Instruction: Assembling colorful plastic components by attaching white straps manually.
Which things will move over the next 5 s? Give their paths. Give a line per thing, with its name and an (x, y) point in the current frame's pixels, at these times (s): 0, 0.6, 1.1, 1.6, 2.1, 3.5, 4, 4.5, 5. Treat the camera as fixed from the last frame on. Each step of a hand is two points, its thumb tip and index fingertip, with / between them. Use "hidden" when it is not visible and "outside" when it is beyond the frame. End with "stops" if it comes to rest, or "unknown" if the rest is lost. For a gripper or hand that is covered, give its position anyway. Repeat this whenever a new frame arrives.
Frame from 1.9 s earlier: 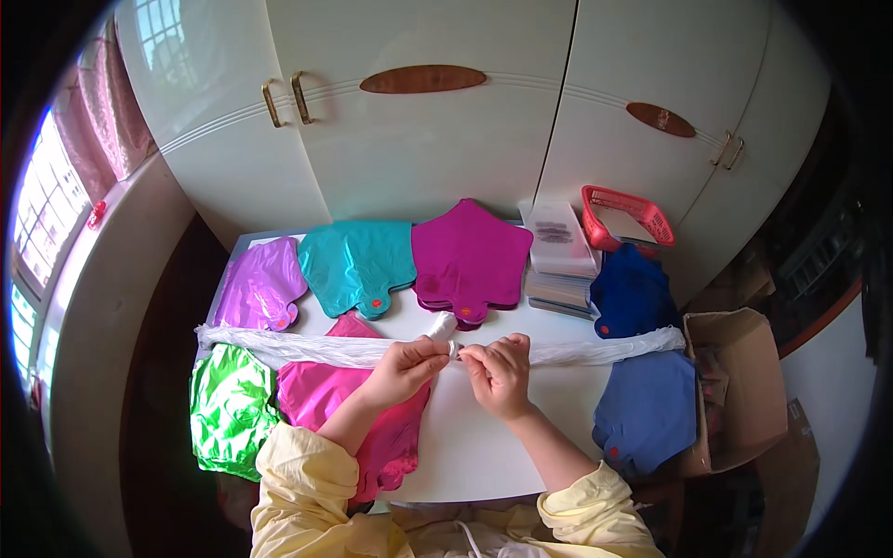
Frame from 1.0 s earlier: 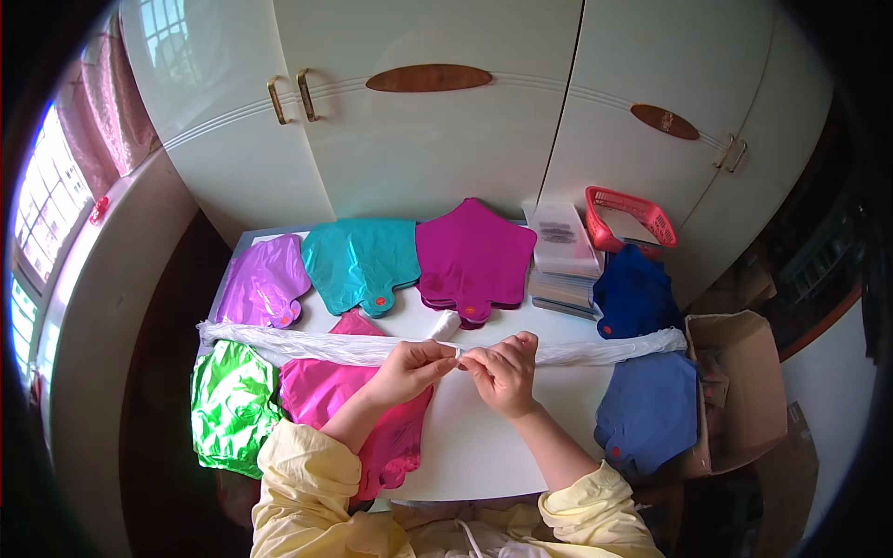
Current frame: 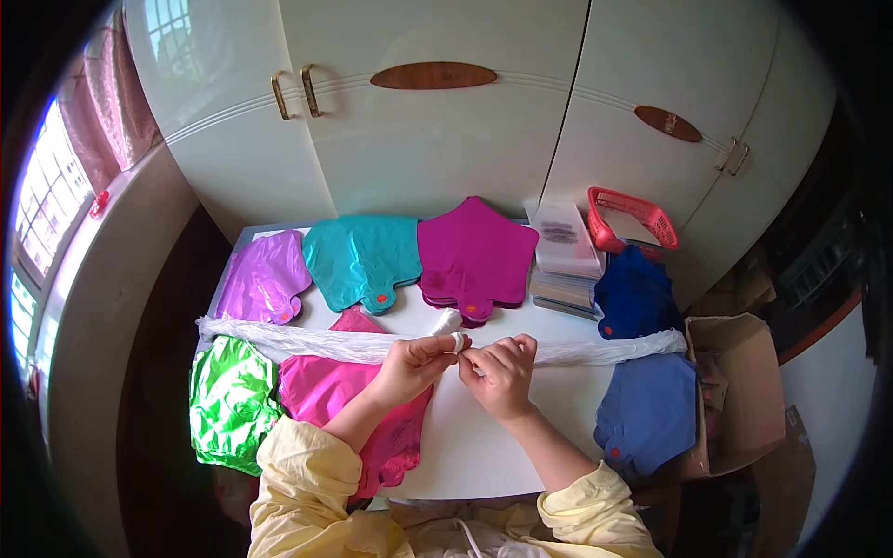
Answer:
small coil of white ribbon: (458, 342) (453, 360) (453, 351) (444, 337) hidden (412, 299) stops
long bundle of white ribbons: (452, 353) (452, 353) (452, 353) (452, 353) (452, 353) (443, 350) (444, 364) (439, 385) (438, 386)
left hand: (450, 358)/(462, 340) (448, 364)/(443, 347) (454, 359)/(441, 342) (439, 338)/(440, 329) (407, 303)/(410, 303) (398, 366)/(412, 333) (401, 375)/(404, 362) (416, 357)/(422, 354) (428, 385)/(429, 377)
right hand: (466, 353)/(469, 355) (456, 364)/(459, 352) (459, 354)/(460, 341) (462, 344)/(466, 333) (469, 337)/(474, 321) (459, 360)/(458, 336) (463, 366)/(464, 353) (457, 369)/(457, 369) (450, 380)/(456, 379)

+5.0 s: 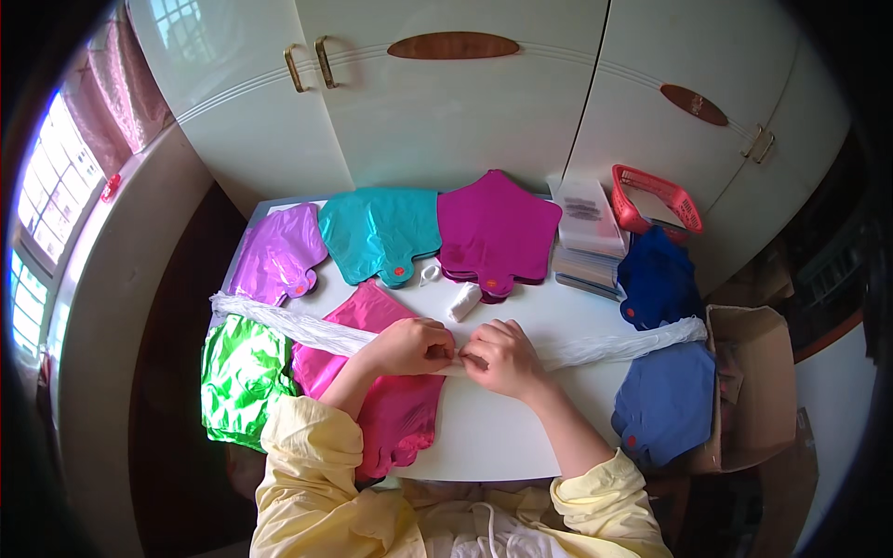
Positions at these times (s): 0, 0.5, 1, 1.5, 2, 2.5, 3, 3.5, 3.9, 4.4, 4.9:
white ribbon strand: hidden hidden hidden hidden hidden hidden (457, 353) (471, 333) (560, 338) (498, 321) (510, 303)
left hand: (445, 362)/(446, 353) (447, 364)/(448, 352) (449, 362)/(448, 351) (451, 364)/(447, 353) (452, 362)/(447, 351) (453, 360)/(452, 352) (454, 368)/(458, 362) (456, 325)/(456, 320) (587, 341)/(588, 338) (519, 291)/(514, 285) (380, 173)/(404, 113)
right hand: (468, 358)/(474, 357) (468, 360)/(471, 359) (468, 358)/(472, 356) (466, 359)/(472, 358) (465, 358)/(471, 354) (466, 357)/(473, 352) (463, 363)/(466, 352) (460, 363)/(461, 338) (460, 358)/(450, 324) (466, 349)/(466, 360) (464, 351)/(468, 360)

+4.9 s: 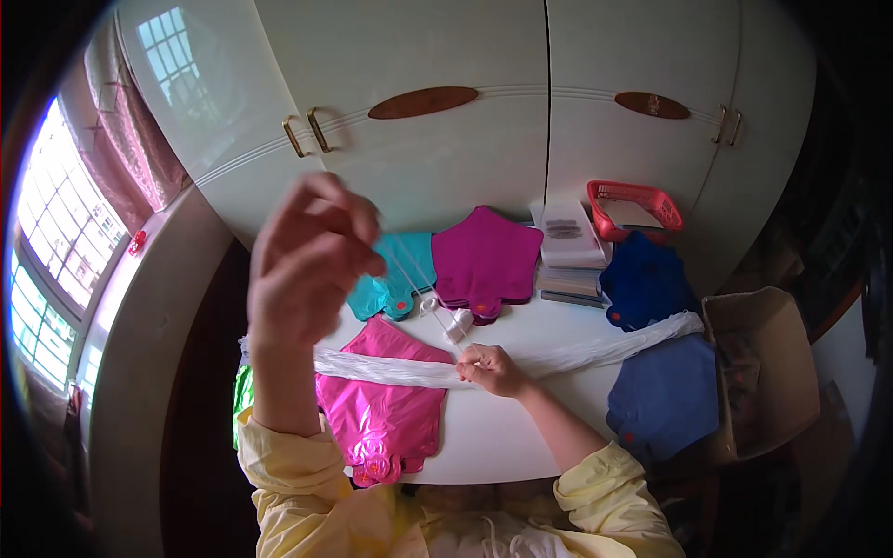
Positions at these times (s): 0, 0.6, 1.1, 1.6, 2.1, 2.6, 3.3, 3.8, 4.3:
white ribbon strand: (420, 297) (474, 324) (468, 332) (464, 338) (458, 322) (450, 329) (450, 314) (452, 313) (447, 307)
left hand: (331, 231)/(343, 195) (470, 339)/(472, 329) (455, 329)/(461, 330) (446, 329)/(451, 331) (453, 331)/(458, 323) (440, 335)/(446, 324) (443, 323)/(456, 319) stops
right hand: (459, 367)/(464, 376) (501, 344)/(485, 295) (480, 335)/(475, 345) (477, 334)/(478, 340) (468, 350)/(465, 349) (478, 338)/(475, 344) (471, 346)/(470, 348) (471, 346)/(469, 348) (473, 350)/(472, 358)

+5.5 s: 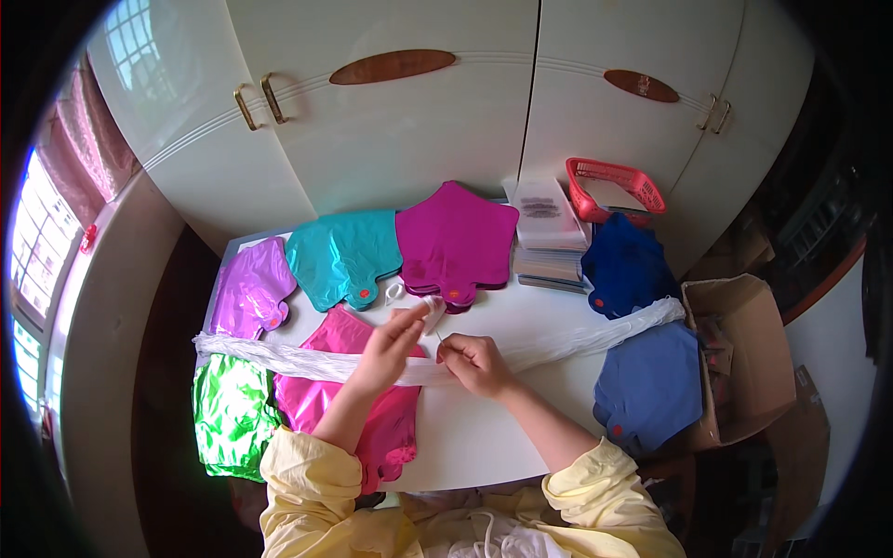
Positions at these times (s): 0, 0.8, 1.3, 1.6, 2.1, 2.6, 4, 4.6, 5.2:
white ribbon strand: (424, 312) (423, 342) (417, 336) (435, 337) (441, 346) (430, 335) (430, 315) (445, 342) (443, 335)
left hand: (424, 323)/(432, 310) (418, 327)/(433, 335) (409, 321)/(421, 338) (430, 335)/(425, 344) (434, 342)/(437, 351) (429, 332)/(429, 346) (416, 317)/(431, 324) (431, 341)/(440, 342) (425, 339)/(442, 334)
right hand: (445, 350)/(446, 361) (449, 351)/(446, 361) (447, 353)/(445, 362) (450, 351)/(448, 359) (452, 344)/(448, 353) (443, 350)/(445, 355) (444, 344)/(442, 347) (454, 336)/(451, 337) (447, 342)/(446, 338)

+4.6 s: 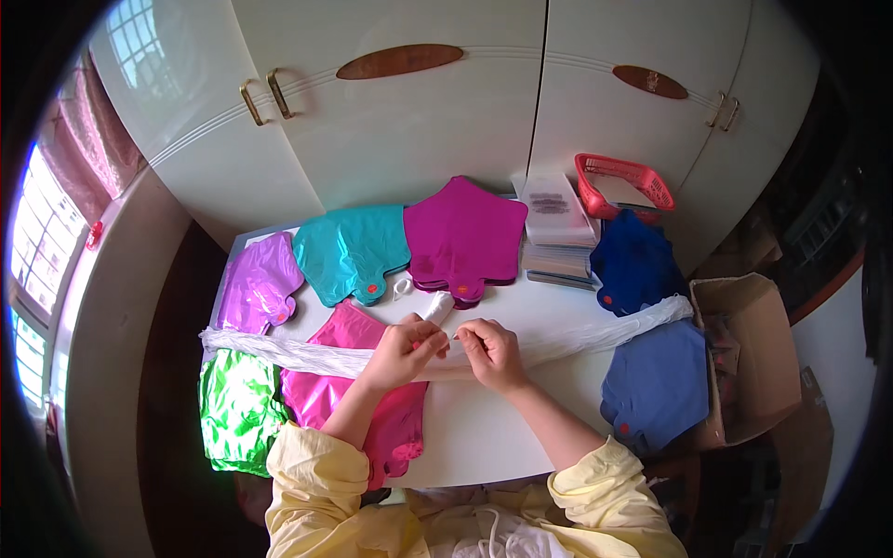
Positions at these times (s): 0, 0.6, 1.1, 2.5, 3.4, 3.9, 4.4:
white ribbon strand: (452, 339) (449, 332) (453, 338) (447, 318) (447, 328) (453, 320) (448, 336)
left hand: (438, 338)/(447, 338) (431, 336)/(448, 331) (442, 342)/(456, 338) (438, 329)/(452, 314) (438, 337)/(449, 329) (444, 341)/(454, 321) (447, 347)/(449, 341)

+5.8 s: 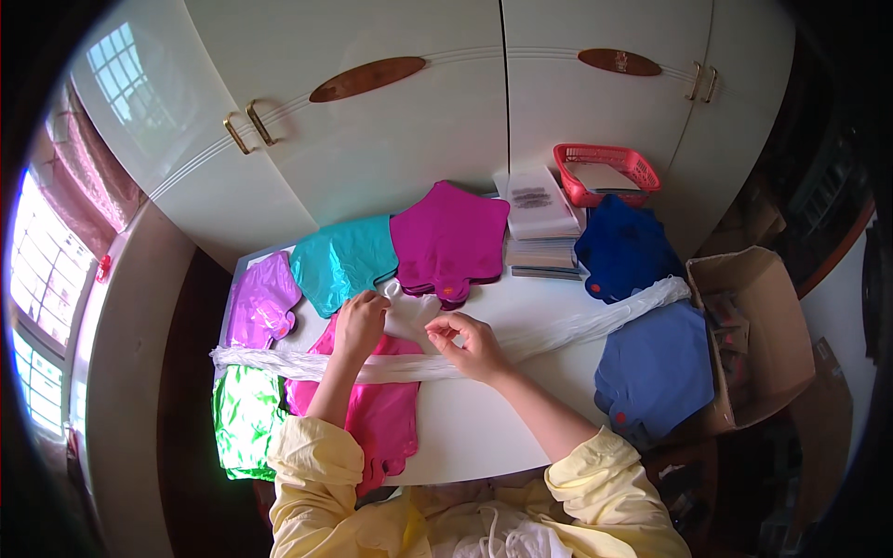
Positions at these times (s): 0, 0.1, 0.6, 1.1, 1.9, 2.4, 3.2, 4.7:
left hand: (381, 310)/(386, 304) (381, 311)/(386, 303) (375, 303)/(395, 279) (379, 303)/(392, 283) (419, 361)/(420, 353) (425, 363)/(421, 357) (432, 359)/(427, 355) (380, 325)/(393, 325)
right hand: (432, 336)/(430, 328) (433, 336)/(431, 328) (436, 335)/(432, 328) (435, 334)/(432, 328) (436, 360)/(436, 357) (439, 358)/(438, 354) (440, 354)/(438, 342) (433, 358)/(438, 368)

